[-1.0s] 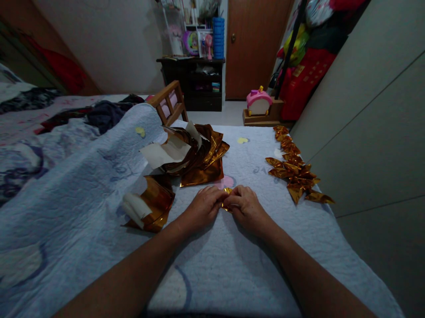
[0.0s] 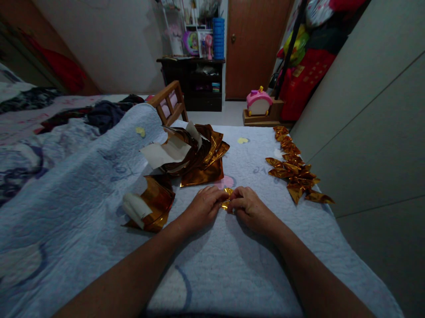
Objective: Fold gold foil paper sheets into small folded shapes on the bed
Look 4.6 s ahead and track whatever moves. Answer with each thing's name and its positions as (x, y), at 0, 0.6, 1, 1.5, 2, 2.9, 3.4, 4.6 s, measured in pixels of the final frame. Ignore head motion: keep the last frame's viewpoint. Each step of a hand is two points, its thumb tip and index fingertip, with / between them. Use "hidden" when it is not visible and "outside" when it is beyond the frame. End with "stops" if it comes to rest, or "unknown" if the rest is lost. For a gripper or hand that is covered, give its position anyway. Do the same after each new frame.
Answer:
right hand: (237, 208)/(228, 214) (237, 210)/(223, 213) (239, 211)/(226, 215) (240, 213)/(221, 213) (240, 214)/(224, 216) (244, 218)/(229, 221) (244, 218)/(233, 221) (238, 196)/(236, 192)

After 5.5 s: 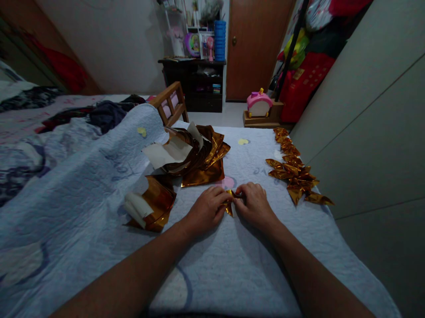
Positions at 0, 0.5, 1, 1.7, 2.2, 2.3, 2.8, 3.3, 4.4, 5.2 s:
left hand: (226, 205)/(234, 203) (227, 205)/(234, 203) (227, 206)/(232, 208) (233, 215)/(231, 209) (232, 212)/(232, 209) (234, 215)/(234, 208) (229, 208)/(234, 206) (232, 211)/(233, 212) (228, 202)/(228, 205) (227, 202)/(228, 204)
right hand: (236, 197)/(237, 196) (239, 199)/(235, 198) (239, 200)/(233, 201) (237, 198)/(230, 198) (235, 200)/(225, 200) (234, 201)/(225, 200) (239, 200)/(225, 199) (241, 207)/(231, 204) (236, 204)/(235, 205) (237, 201)/(234, 202)

